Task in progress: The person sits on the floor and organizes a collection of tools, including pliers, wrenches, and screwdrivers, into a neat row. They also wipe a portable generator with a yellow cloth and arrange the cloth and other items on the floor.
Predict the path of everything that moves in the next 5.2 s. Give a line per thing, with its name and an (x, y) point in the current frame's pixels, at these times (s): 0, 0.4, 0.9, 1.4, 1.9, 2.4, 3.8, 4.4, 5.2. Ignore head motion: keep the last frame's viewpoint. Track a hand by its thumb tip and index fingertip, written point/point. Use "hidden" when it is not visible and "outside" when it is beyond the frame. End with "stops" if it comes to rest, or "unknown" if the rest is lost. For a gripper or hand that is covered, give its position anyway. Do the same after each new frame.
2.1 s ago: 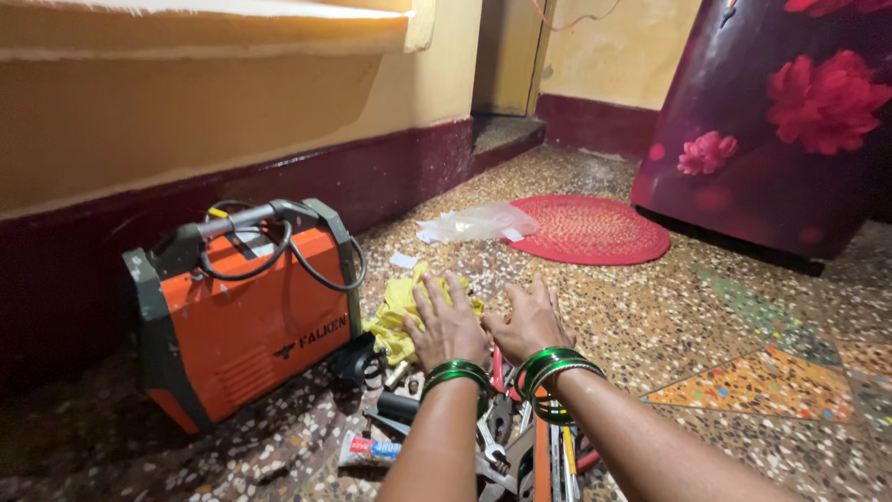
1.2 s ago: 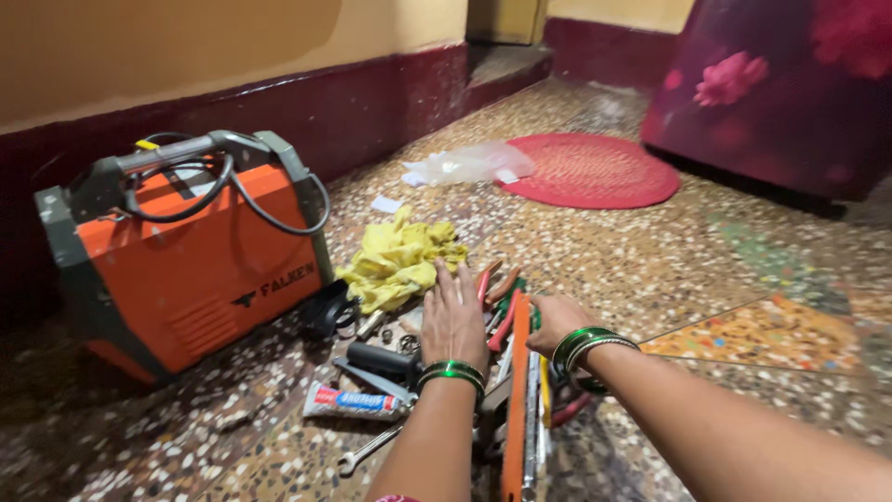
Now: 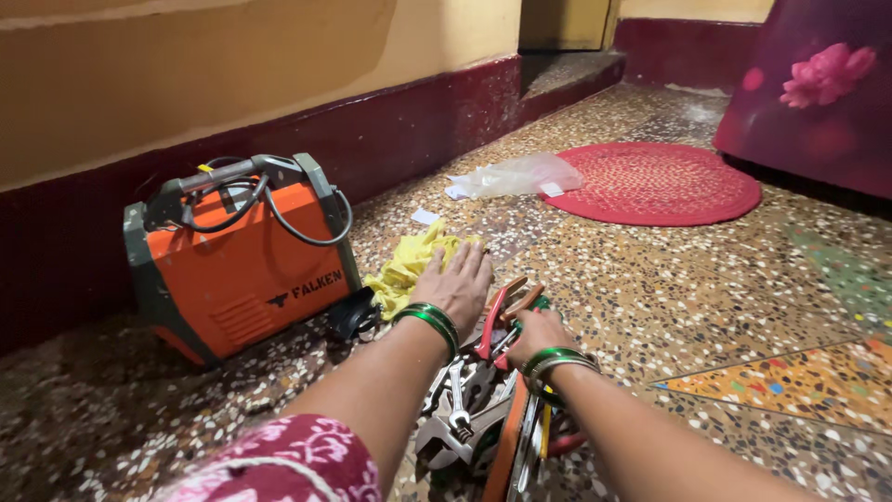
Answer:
orange hacksaw blade: (513, 418) (513, 418) (510, 370) (508, 349) (538, 355) (550, 333) (612, 376) stops
green-handled screwdriver with yellow shaft: (545, 397) (545, 397) (545, 397) (545, 397) (545, 397) (545, 397) (545, 397) (544, 355) (619, 354)
left hand: (481, 287)/(487, 253) (477, 304)/(485, 265) (509, 362)/(507, 346) (509, 322)/(506, 319) (529, 289)/(524, 291) (540, 316)/(536, 314) (536, 336)/(529, 326) (545, 319)/(536, 326) (588, 339)/(576, 338)
right hand: (510, 360)/(514, 316) (526, 367)/(533, 328) (529, 365)/(531, 331) (532, 342)/(537, 333) (536, 313)/(533, 316) (548, 312)/(537, 291) (600, 368)/(610, 336) (549, 353)/(547, 347) (610, 370)/(621, 360)

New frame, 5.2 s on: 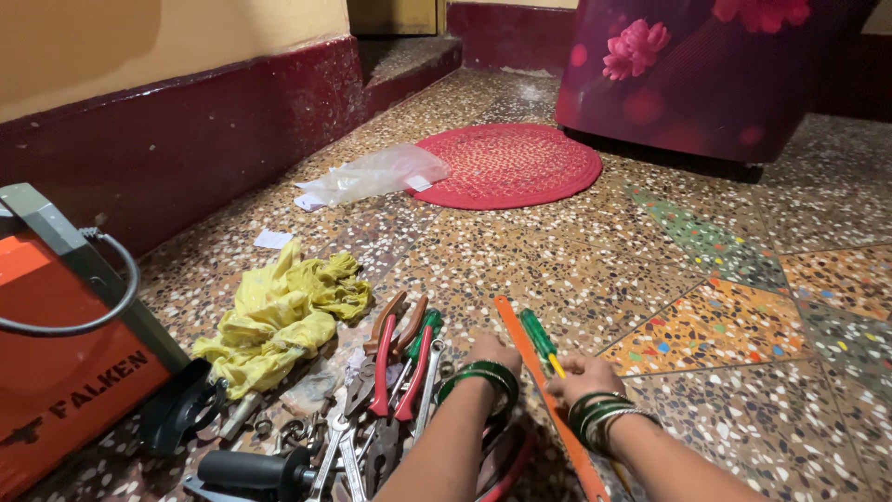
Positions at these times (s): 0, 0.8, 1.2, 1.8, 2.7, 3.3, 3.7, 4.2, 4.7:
orange and grey welding machine: (63, 349) (63, 349) (63, 349) (63, 349) (63, 349) (40, 352) (70, 333) (21, 386) (41, 442)
orange hacksaw blade: (549, 397) (552, 363) (380, 310) (323, 288) (270, 356) outside stops
green-handled screwdriver with yellow shaft: (557, 368) (549, 351) (357, 269) hidden hidden (278, 374) stops
left hand: (519, 354)/(503, 354) (468, 334)/(469, 333) (387, 259)/(381, 259) (298, 237)/(308, 258) (109, 288)/(106, 243) outside outside outside outside
right hand: (550, 387)/(556, 369) (550, 367)/(551, 348) (388, 302)/(379, 283) (332, 289)/(346, 297) (282, 369)/(319, 342) (48, 316)/(96, 273) outside/(70, 221) outside outside/(47, 286)

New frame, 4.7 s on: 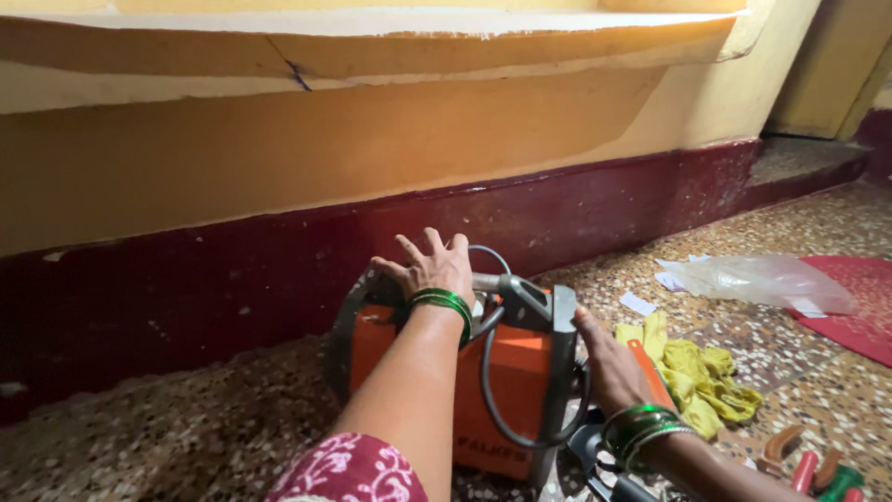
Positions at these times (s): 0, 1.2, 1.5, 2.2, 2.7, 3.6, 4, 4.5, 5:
orange and grey welding machine: (460, 376) (453, 372) (431, 366) (448, 370) (436, 355) stops
left hand: (469, 292)/(456, 238) (439, 267)/(466, 232) (411, 263)/(433, 210) (518, 249)/(550, 228) (585, 351)/(588, 338) (721, 429)/(682, 381) (759, 387)/(725, 340) (755, 338)/(712, 308) (660, 337)/(648, 288)
right hand: (582, 303)/(579, 305) (534, 366)/(522, 320) (466, 337)/(484, 317) (504, 362)/(518, 360) (584, 365)/(589, 358) (749, 416)/(763, 380) (786, 388)/(794, 348) (768, 400)/(774, 341) (733, 368)/(745, 330)

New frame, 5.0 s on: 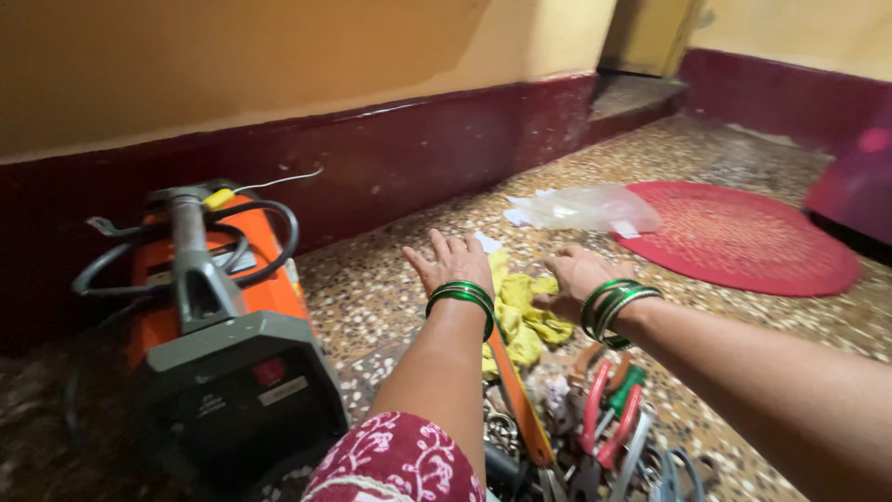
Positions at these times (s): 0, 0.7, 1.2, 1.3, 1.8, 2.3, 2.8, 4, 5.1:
light yellow cloth: (516, 318) (518, 316) (507, 296) (504, 292) (505, 185) (517, 192) (548, 186) (625, 277) (622, 268)
dark yellow rag: (549, 314) (549, 314) (549, 314) (549, 314) (549, 314) (549, 314) (549, 314) (534, 309) (644, 286)
left hand: (472, 282)/(461, 232) (485, 279)/(476, 265) (487, 284)/(473, 273) (487, 274)/(468, 254) (488, 138)/(473, 149) (508, 204)/(475, 179) (535, 179)/(541, 181) (527, 294)/(516, 279) (513, 247)/(500, 249)
right hand: (533, 304)/(545, 264) (526, 312)/(515, 292) (505, 286)/(497, 283) (500, 246)/(498, 247) (522, 230)/(509, 224) (515, 169)/(497, 160) (551, 195)/(534, 202) (587, 281)/(580, 245) (609, 256)/(593, 235)

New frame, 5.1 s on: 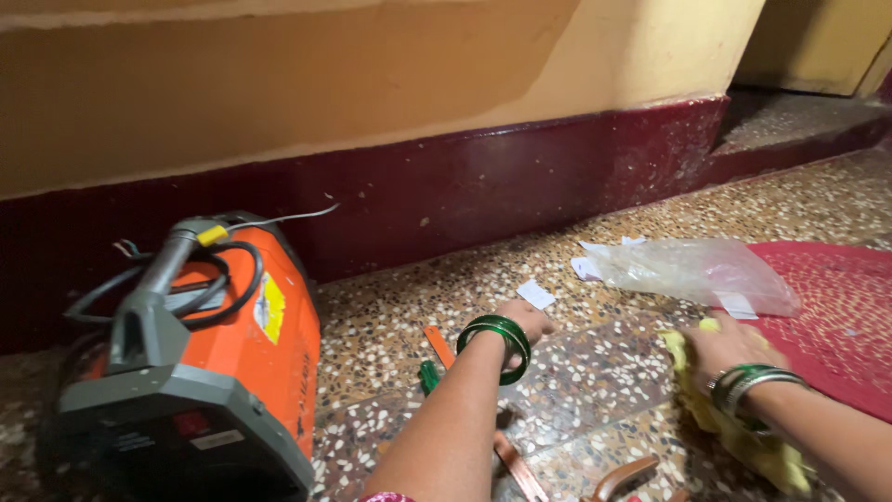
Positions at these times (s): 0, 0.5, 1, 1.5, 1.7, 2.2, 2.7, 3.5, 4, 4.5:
green-handled screwdriver with yellow shaft: (438, 393) (438, 393) (438, 393) (438, 393) (438, 393) (438, 393) (438, 393) (477, 438) (561, 394) (552, 398)
black grinder guard: (413, 476) (413, 476) (413, 476) (413, 476) (413, 476) hidden hidden (440, 453) (505, 394) (505, 398)
brown-handled pliers: (630, 482) (630, 482) (630, 482) (630, 482) (630, 482) (630, 482) (630, 482) (630, 482) (630, 482) (618, 458)
left hand: (552, 327)/(542, 323) (380, 357)/(371, 317) (335, 402)/(335, 355) (373, 407)/(377, 350) (436, 426)/(445, 365) unknown
right hand: (691, 370)/(677, 333) (446, 364)/(480, 263) (382, 405)/(417, 298) (470, 470)/(472, 364) (501, 489)/(497, 377) outside/(576, 390) outside/(543, 441) (468, 456)/(466, 387) (524, 418)/(531, 381) outside/(521, 438)

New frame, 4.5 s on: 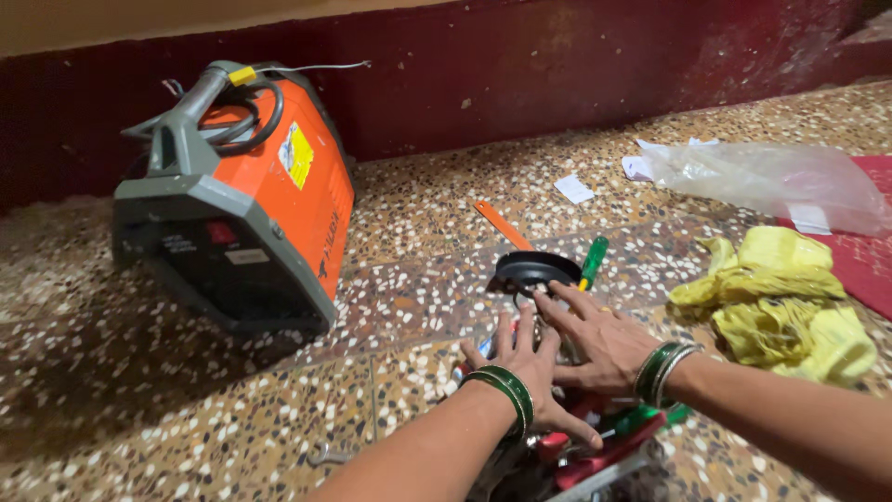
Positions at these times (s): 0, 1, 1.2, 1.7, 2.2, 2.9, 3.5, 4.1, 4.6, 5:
black grinder side handle: hidden (514, 343) (526, 333) (504, 382) (463, 409) stops
silicone sealant tube: (481, 351) (458, 323) stops
red-handled pliers: (585, 446) (613, 381) (634, 353) (619, 379) (588, 380) stops
brown-handled pliers: (616, 341) (619, 299) stops
green-handled screwdriver with steel shaft: (641, 421) (669, 349) (674, 336) (638, 348) stops
grey-handled scissors: outside outside outside outside outside outside (573, 498) (585, 492) (608, 450) (612, 411)
left hand: (598, 450)/(554, 316) (599, 408)/(587, 342) (602, 455)/(572, 357) outside/(540, 425) (531, 493)/(539, 439) outside/(590, 443) outside/(576, 446) outside/(591, 448) (556, 468)/(596, 418) (556, 461)/(600, 437)
right hand: (546, 377)/(538, 292) (606, 353)/(570, 301) (596, 408)/(551, 311) (538, 494)/(503, 368) outside/(534, 384) outside/(572, 390) outside/(576, 409) outside/(570, 412) outside/(555, 392) outside/(565, 406)

